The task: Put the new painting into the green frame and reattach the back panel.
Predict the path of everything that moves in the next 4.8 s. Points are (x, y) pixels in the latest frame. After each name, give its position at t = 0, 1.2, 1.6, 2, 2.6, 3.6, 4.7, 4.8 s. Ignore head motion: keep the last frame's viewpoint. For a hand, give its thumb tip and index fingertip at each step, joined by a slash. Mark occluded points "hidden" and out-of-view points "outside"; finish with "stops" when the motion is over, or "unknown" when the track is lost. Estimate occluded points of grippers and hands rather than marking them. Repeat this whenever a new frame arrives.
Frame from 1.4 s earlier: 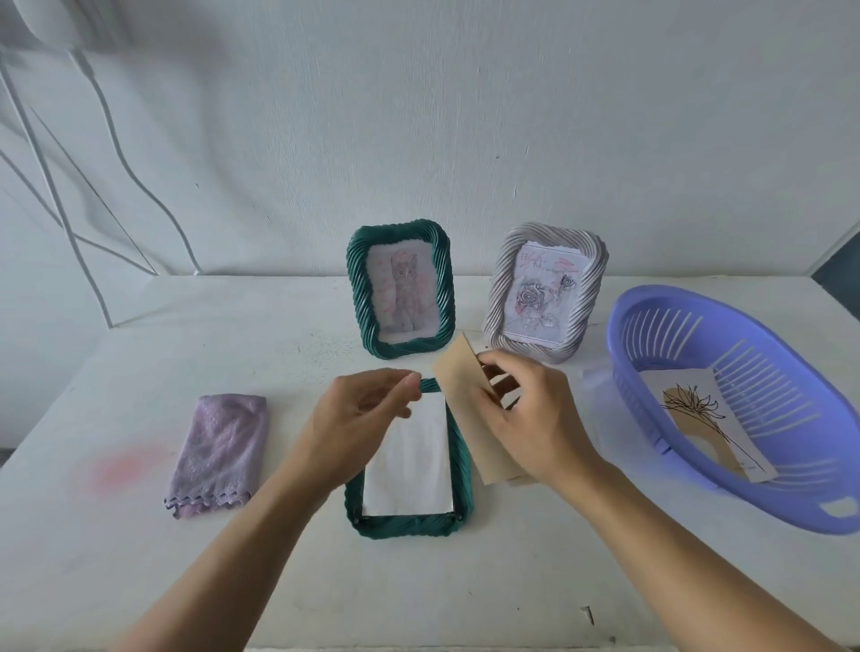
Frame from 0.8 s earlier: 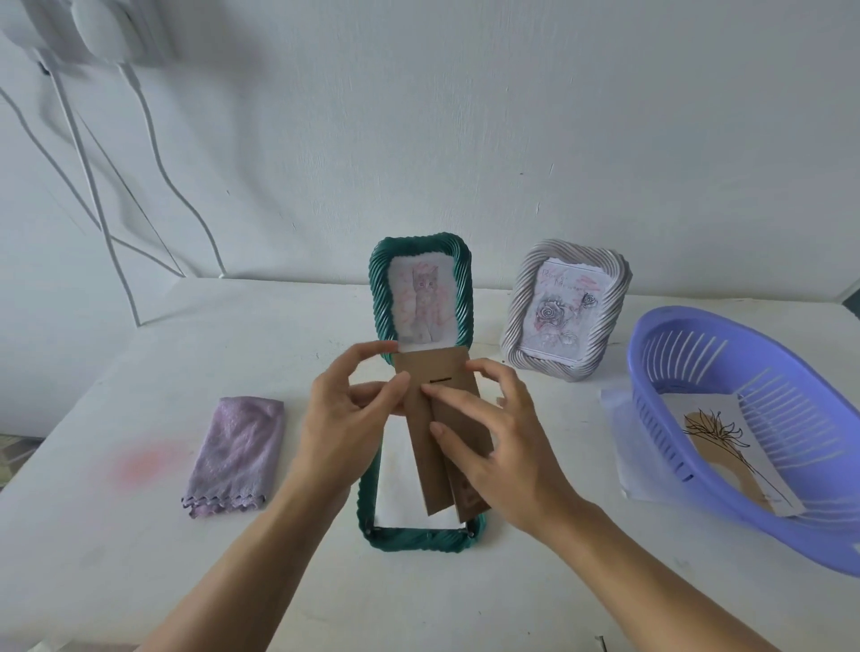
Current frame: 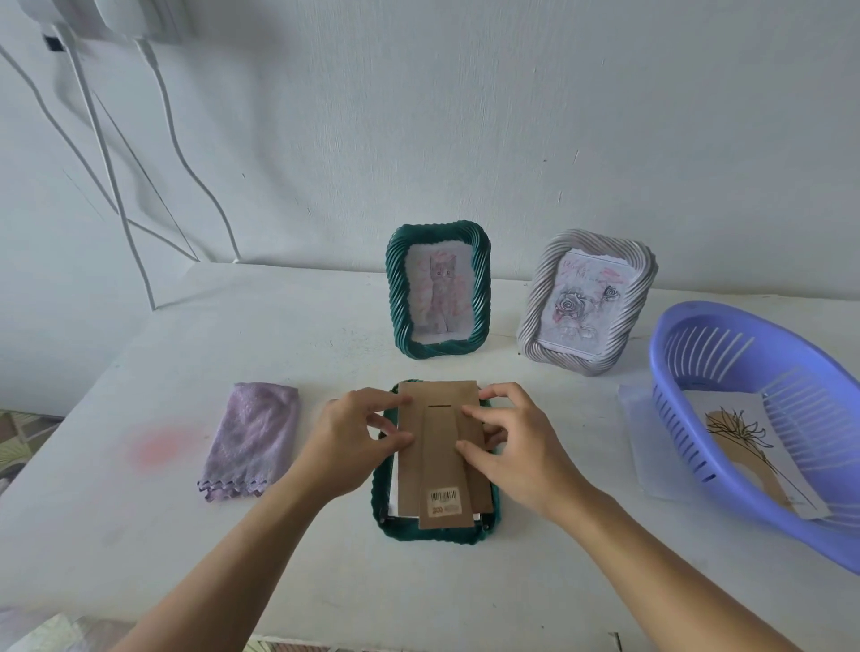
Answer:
left hand: (410, 431)/(411, 397) (409, 441)/(409, 424) (410, 439)/(411, 421) (414, 446)/(406, 428) (442, 450)/(443, 423) stops
right hand: (458, 442)/(459, 405) (449, 455)/(457, 435) (452, 457)/(454, 412) (451, 459)/(457, 414) (470, 429)/(464, 408) (481, 404)/(477, 394) (493, 501)/(494, 493) (491, 509)/(496, 505)

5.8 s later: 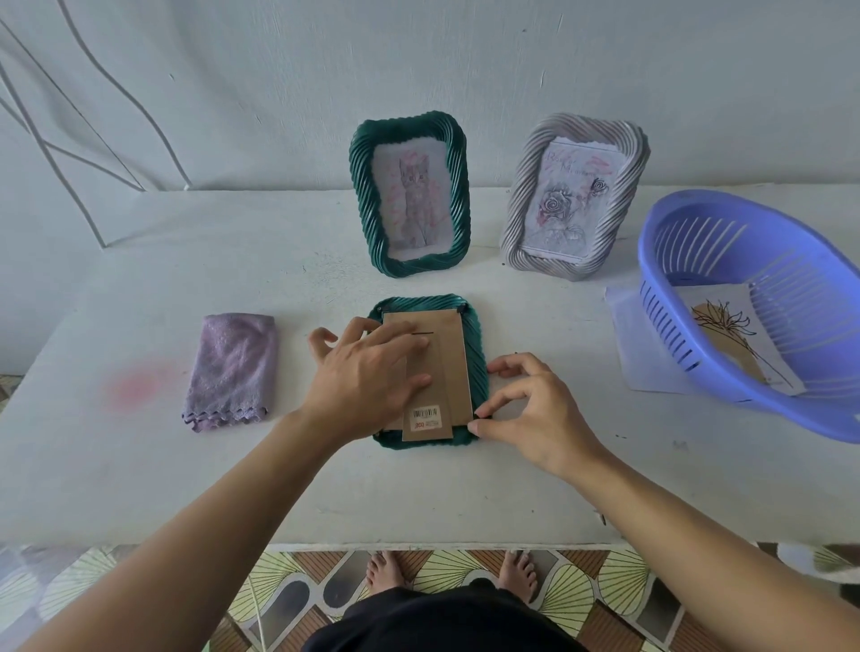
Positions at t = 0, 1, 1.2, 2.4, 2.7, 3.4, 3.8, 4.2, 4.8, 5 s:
left hand: (428, 369)/(423, 337) (428, 371)/(424, 340) (421, 363)/(424, 337) (386, 304)/(390, 306) (387, 308)/(390, 312) (378, 403)/(379, 391) (387, 424)/(376, 425) (383, 426)/(384, 433) (384, 430)/(389, 433) (392, 424)/(387, 418)
right hand: (468, 429)/(477, 419) (462, 426)/(471, 428) (447, 381)/(445, 374) (416, 343)/(418, 325) (416, 343)/(418, 325) (416, 363)/(418, 340) (415, 373)/(417, 347) (413, 372)/(416, 346) (400, 386)/(416, 347) (393, 391)/(418, 350)

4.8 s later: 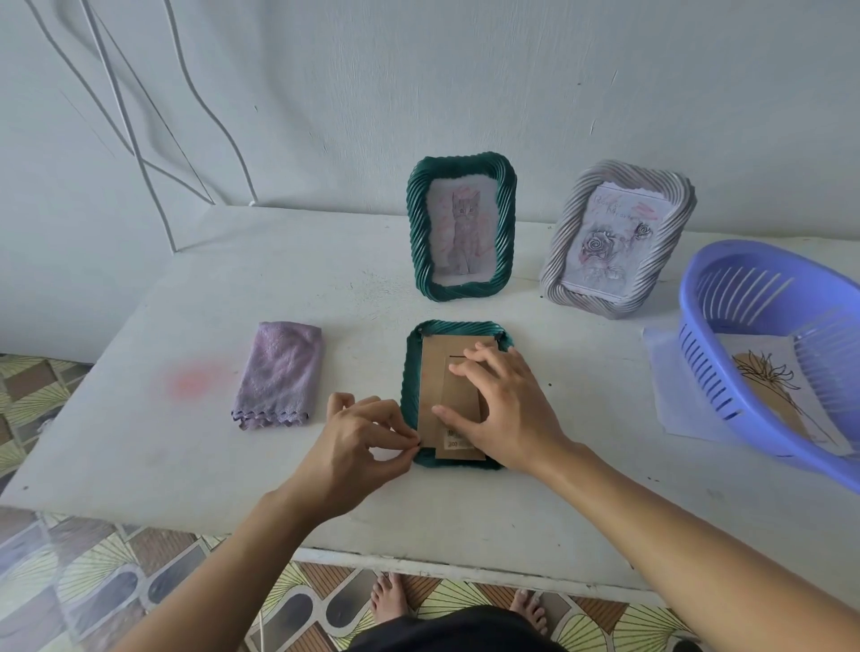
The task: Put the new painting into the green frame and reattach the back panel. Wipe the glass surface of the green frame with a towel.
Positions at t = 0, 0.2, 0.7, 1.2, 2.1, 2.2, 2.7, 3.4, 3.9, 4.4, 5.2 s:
brown cardboard back panel: (454, 395) (454, 395) (454, 395) (473, 375) hidden hidden hidden hidden hidden hidden hidden
green frame with leaf painting: (458, 395) (458, 395) (458, 395) (480, 388) (504, 345) (499, 352) (464, 387) (455, 375) stops
folded lilac towel: (278, 374) (278, 374) (278, 374) (278, 374) (278, 374) (278, 374) (278, 374) (294, 374) (291, 378) (335, 367) (465, 333)
left hand: (419, 446)/(423, 449) (428, 441)/(423, 434) (408, 392)/(405, 374) (396, 375)/(428, 362) (456, 359)/(474, 331) (448, 362)/(456, 327) (412, 383)/(410, 343) (301, 358)/(306, 340) (244, 355)/(254, 338) (295, 365)/(288, 329) (416, 387)/(420, 346)
right hand: (437, 405)/(453, 369) (430, 410)/(455, 373) (429, 406)/(446, 366) (419, 407)/(435, 356) (545, 318)/(536, 305) (546, 327)/(532, 313) (505, 382)/(504, 355) (447, 365)/(441, 349) (310, 352)/(331, 336) (326, 346)/(324, 327) (469, 346)/(466, 316)

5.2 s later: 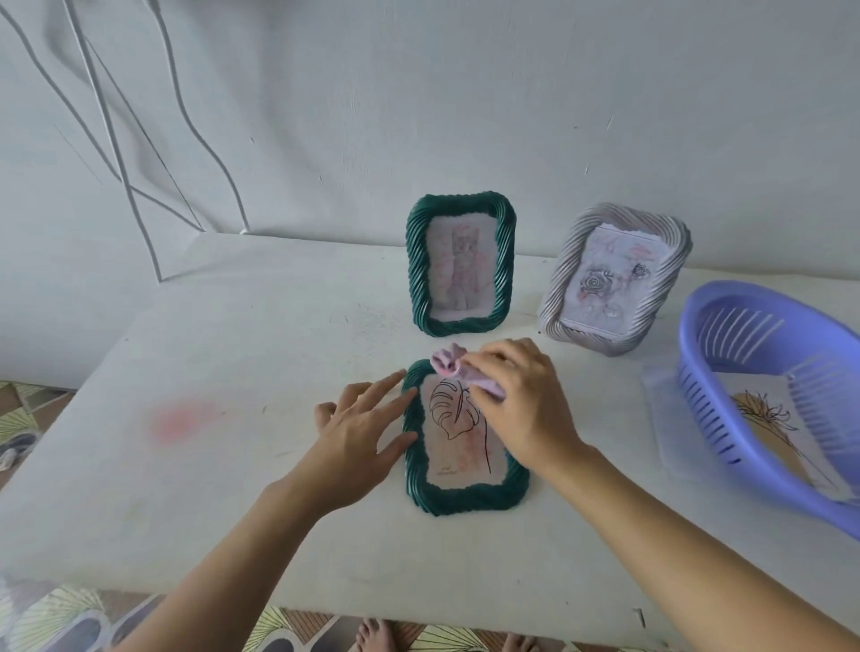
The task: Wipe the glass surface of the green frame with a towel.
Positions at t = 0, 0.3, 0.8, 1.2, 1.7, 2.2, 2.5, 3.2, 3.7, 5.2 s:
folded lilac towel: (465, 371) (456, 396) (452, 381) (440, 375) (439, 402) (475, 424) (475, 381) (439, 401) (475, 424) (485, 400)
left hand: (417, 431)/(420, 386) (426, 454)/(420, 393) (446, 482)/(417, 378) (452, 473)/(411, 378) (443, 468)/(410, 381) stops
right hand: (470, 387)/(467, 357) (454, 422)/(445, 386) (462, 406)/(451, 387) (449, 390)/(438, 368) (447, 412)/(427, 405) (498, 429)/(467, 427) (503, 397)/(474, 377) (451, 409)/(426, 397) (500, 436)/(465, 430) (504, 414)/(480, 421)

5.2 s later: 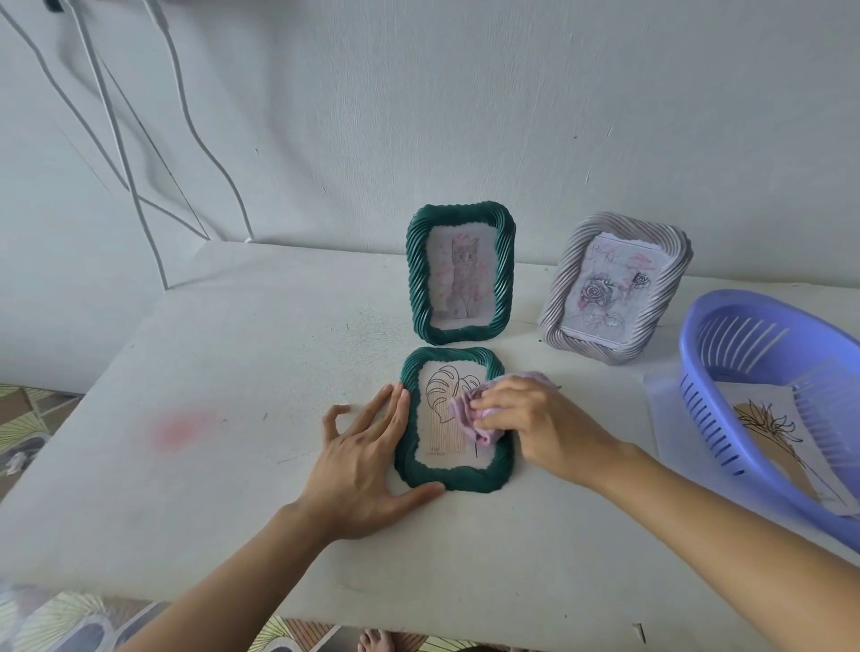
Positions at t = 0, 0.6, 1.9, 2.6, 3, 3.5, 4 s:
folded lilac towel: (484, 409) (432, 369) (269, 409) (259, 409) stops
left hand: (443, 481)/(407, 386) (444, 479)/(410, 381) (257, 391)/(246, 368) (256, 390)/(262, 358) (404, 397)/(398, 363) (427, 401)/(417, 370) (383, 379)/(395, 373)
right hand: (503, 423)/(479, 430) (447, 379)/(423, 369) (281, 399)/(282, 367) (305, 383)/(305, 365) (488, 374)/(498, 350) (484, 402)/(495, 384) (477, 359)/(476, 362)

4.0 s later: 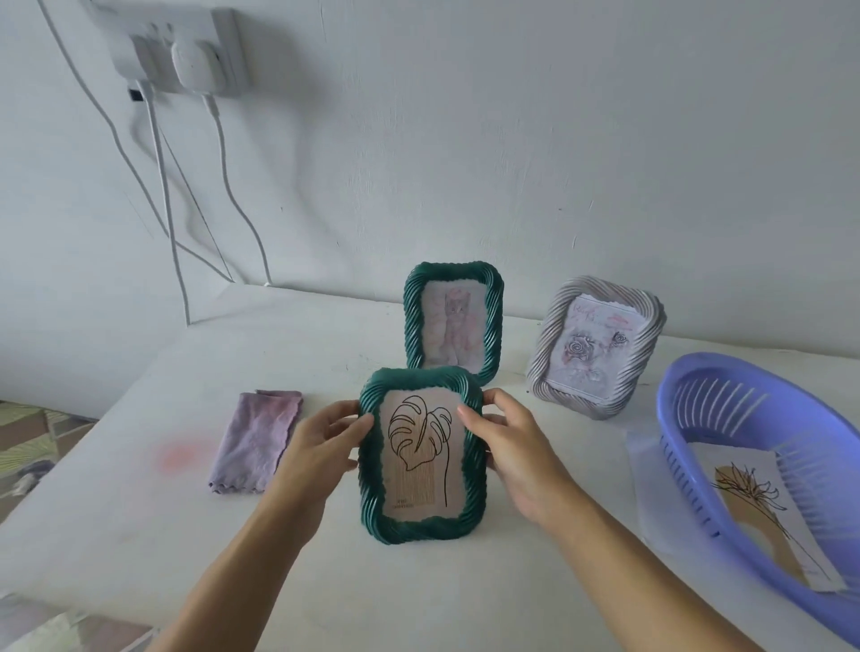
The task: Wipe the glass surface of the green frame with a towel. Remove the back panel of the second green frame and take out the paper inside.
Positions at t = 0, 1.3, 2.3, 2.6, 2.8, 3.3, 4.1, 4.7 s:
green frame with leaf painting: (422, 454) (328, 319) (332, 325) stops
green frame with cat picture: (454, 323) (454, 323) (454, 323) (454, 323) (454, 323) (453, 326) (466, 363) (482, 448)
left hand: (369, 418)/(381, 413) (283, 290)/(301, 300) (290, 307)/(289, 286) (291, 274)/(299, 262) (366, 293)/(374, 281) (417, 329)/(401, 302) (409, 353)/(408, 322) (428, 440)/(420, 396)
right hand: (458, 405)/(457, 407) (358, 281)/(359, 294) (367, 269)/(387, 262) (382, 249)/(380, 238) (452, 284)/(447, 277) (498, 306)/(510, 297) (505, 326)/(500, 342) (514, 406)/(513, 401)

